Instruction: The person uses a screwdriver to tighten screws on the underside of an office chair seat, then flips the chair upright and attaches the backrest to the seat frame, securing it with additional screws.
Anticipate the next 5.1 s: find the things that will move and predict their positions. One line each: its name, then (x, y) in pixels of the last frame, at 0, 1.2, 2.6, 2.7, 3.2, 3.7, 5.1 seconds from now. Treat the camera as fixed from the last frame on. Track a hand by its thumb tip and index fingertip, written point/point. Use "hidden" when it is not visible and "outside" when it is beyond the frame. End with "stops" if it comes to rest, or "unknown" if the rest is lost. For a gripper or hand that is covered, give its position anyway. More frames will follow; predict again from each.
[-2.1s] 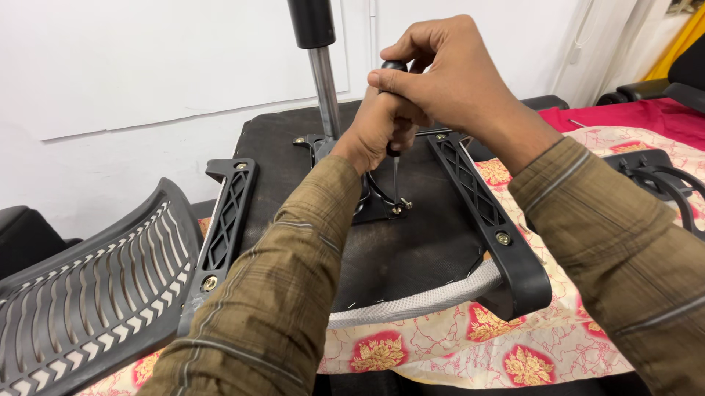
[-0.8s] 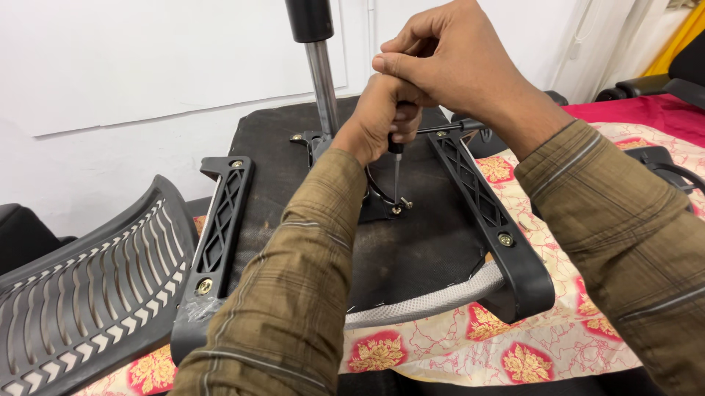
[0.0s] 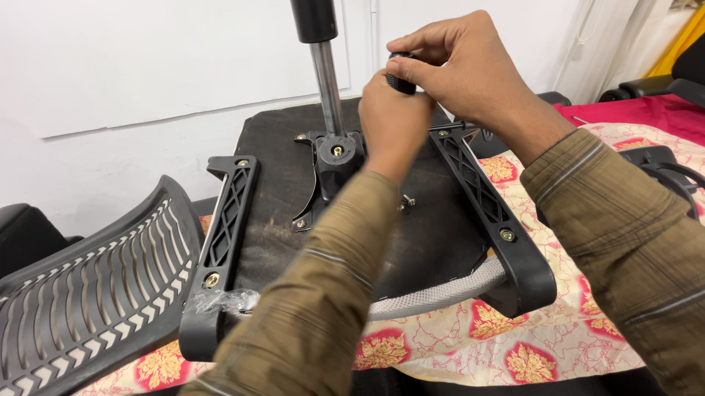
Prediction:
black-handled screwdriver: (401, 84) (396, 85) (387, 91) (386, 84) (394, 86) (393, 124) (405, 83)
left hand: (425, 82)/(416, 91) (419, 77)/(404, 93) (413, 75)/(408, 85) (412, 70)/(413, 86) (425, 76)/(419, 83) (420, 79)/(411, 93) (436, 80)/(418, 81)
right hand: (391, 65)/(388, 48) (386, 74)/(379, 58) (383, 70)/(374, 58) (384, 69)/(376, 57) (387, 65)/(381, 55) (385, 68)/(380, 54) (389, 67)/(390, 49)

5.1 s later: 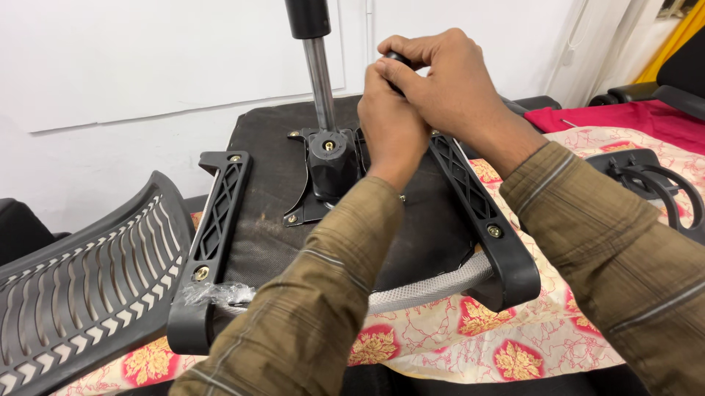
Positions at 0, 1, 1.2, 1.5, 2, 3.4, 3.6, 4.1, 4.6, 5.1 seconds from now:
black-handled screwdriver: (397, 79) (389, 133) (389, 133) (381, 76) (378, 82) (387, 81) (385, 126) (385, 64) (393, 81) (386, 134)
left hand: (426, 76)/(409, 77) (408, 74)/(399, 93) (414, 81)/(399, 96) (411, 65)/(410, 80) (409, 71)/(396, 76) (415, 72)/(402, 77) (401, 70)/(400, 93) (407, 73)/(401, 85) (422, 75)/(408, 83) (409, 87)/(393, 101)
right hand: (380, 62)/(381, 45) (376, 59)/(371, 53) (382, 59)/(377, 49) (379, 58)/(375, 49) (371, 62)/(364, 57) (372, 60)/(370, 49) (369, 64)/(368, 53) (373, 65)/(370, 54) (383, 57)/(378, 49) (378, 69)/(376, 65)

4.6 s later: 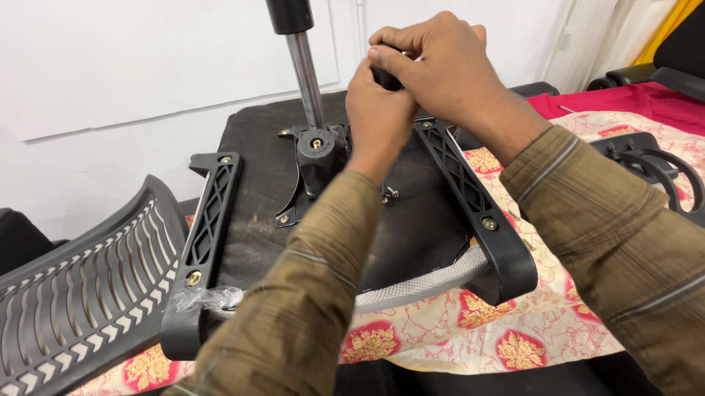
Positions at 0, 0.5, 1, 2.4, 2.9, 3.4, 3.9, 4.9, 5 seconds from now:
black-handled screwdriver: (386, 77) (380, 131) (377, 123) (382, 67) (382, 81) (378, 77) (374, 71) (382, 79) (383, 75)
left hand: (415, 70)/(401, 79) (402, 83)/(387, 98) (396, 65)/(395, 85) (393, 62)/(402, 80) (414, 74)/(401, 79) (408, 68)/(407, 92) (402, 66)/(397, 87) (411, 72)/(408, 87) (411, 69)/(414, 85)
right hand: (374, 53)/(369, 45) (369, 66)/(367, 61) (365, 63)/(361, 58) (367, 64)/(364, 53) (372, 61)/(370, 50) (373, 60)/(369, 53) (370, 63)/(366, 50) (372, 63)/(370, 52) (372, 66)/(370, 56)

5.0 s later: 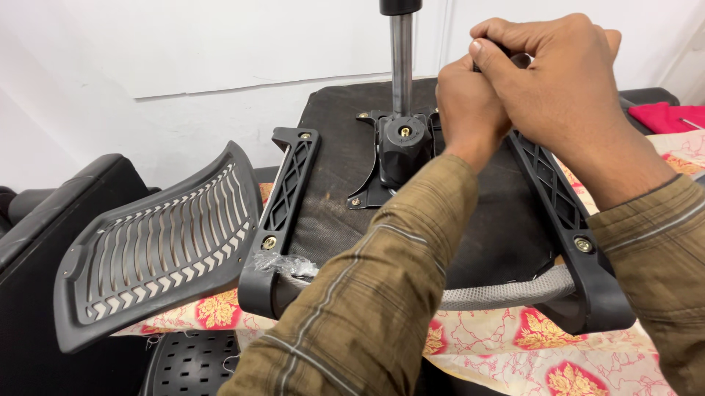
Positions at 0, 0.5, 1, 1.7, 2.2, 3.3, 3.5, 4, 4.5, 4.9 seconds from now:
black-handled screwdriver: (485, 59) (494, 65) (488, 61) (466, 91) (467, 92) (475, 149) (477, 158) (487, 137) (485, 101) (489, 116)
small loose metal screw: (477, 192) (477, 192) (477, 192) (477, 192) (477, 192) (494, 180) (498, 181) (502, 182) (515, 183) hidden
left hand: (515, 55)/(514, 73) (527, 63)/(514, 77) (523, 54)/(514, 81) (498, 40)/(481, 49) (491, 16)/(485, 56) unknown
right hand: (480, 47)/(478, 36) (491, 41)/(487, 29) (491, 43)/(486, 35) (524, 140)/(525, 127) (494, 196)/(494, 176) (492, 191)/(484, 181) (491, 193)/(484, 184) (492, 198)/(484, 190) (497, 195)/(489, 187) (614, 200)/(618, 195)

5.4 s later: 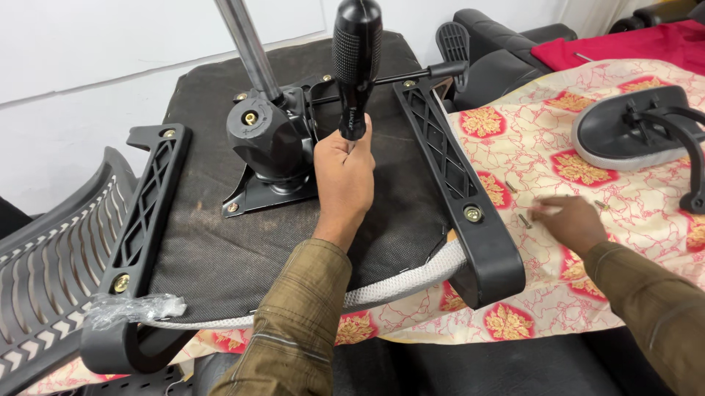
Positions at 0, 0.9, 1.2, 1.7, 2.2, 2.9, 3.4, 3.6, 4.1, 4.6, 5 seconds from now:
black-handled screwdriver: (355, 93) (238, 108) (191, 115) (180, 119) (189, 115) (182, 114) (180, 106) (182, 107) (179, 106) (177, 107) (175, 115)
left hand: (364, 116)/(356, 161) (277, 141)/(256, 142) (227, 130)/(204, 103) (218, 133)/(218, 117) (221, 129)/(219, 109) (221, 128)/(217, 114) (223, 120)/(206, 99) (226, 122)/(208, 101) (225, 120)/(211, 105) (226, 121)/(216, 111) (213, 98)/(187, 87)
right hand: (536, 200)/(540, 196) (231, 88)/(226, 65) (163, 97)/(162, 79) (147, 104)/(100, 41) (162, 100)/(117, 40) (154, 90)/(103, 35) (161, 76)/(102, 7) (168, 75)/(105, 8) (163, 77)/(97, 13) (160, 77)/(96, 14) (141, 86)/(108, 41)

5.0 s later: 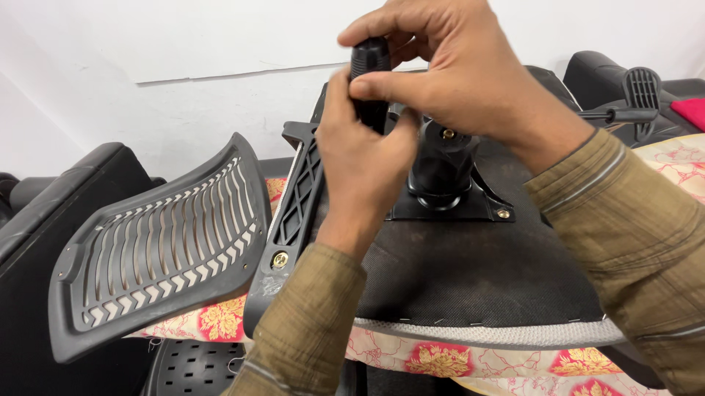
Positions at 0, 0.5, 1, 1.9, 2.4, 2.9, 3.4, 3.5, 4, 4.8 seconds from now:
black-handled screwdriver: (371, 110) (379, 117) (366, 119) (327, 132) (273, 169) (270, 171) (247, 171) (244, 173) (231, 189) (230, 172)
left hand: (406, 100)/(385, 87) (402, 93)/(401, 104) (397, 126)/(391, 136) (273, 267)/(274, 233) (288, 266)/(289, 246) (291, 258)/(286, 250) (291, 260)/(286, 251) (291, 262)/(286, 251) (292, 259)/(287, 248) (288, 250)/(287, 242)
right hand: (359, 82)/(348, 41) (344, 88)/(343, 51) (348, 117)/(363, 91) (332, 87)/(325, 71) (262, 143)/(259, 112) (254, 145)/(248, 98) (239, 155)/(204, 93) (243, 168)/(200, 99) (227, 198)/(172, 135) (218, 163)/(172, 105)

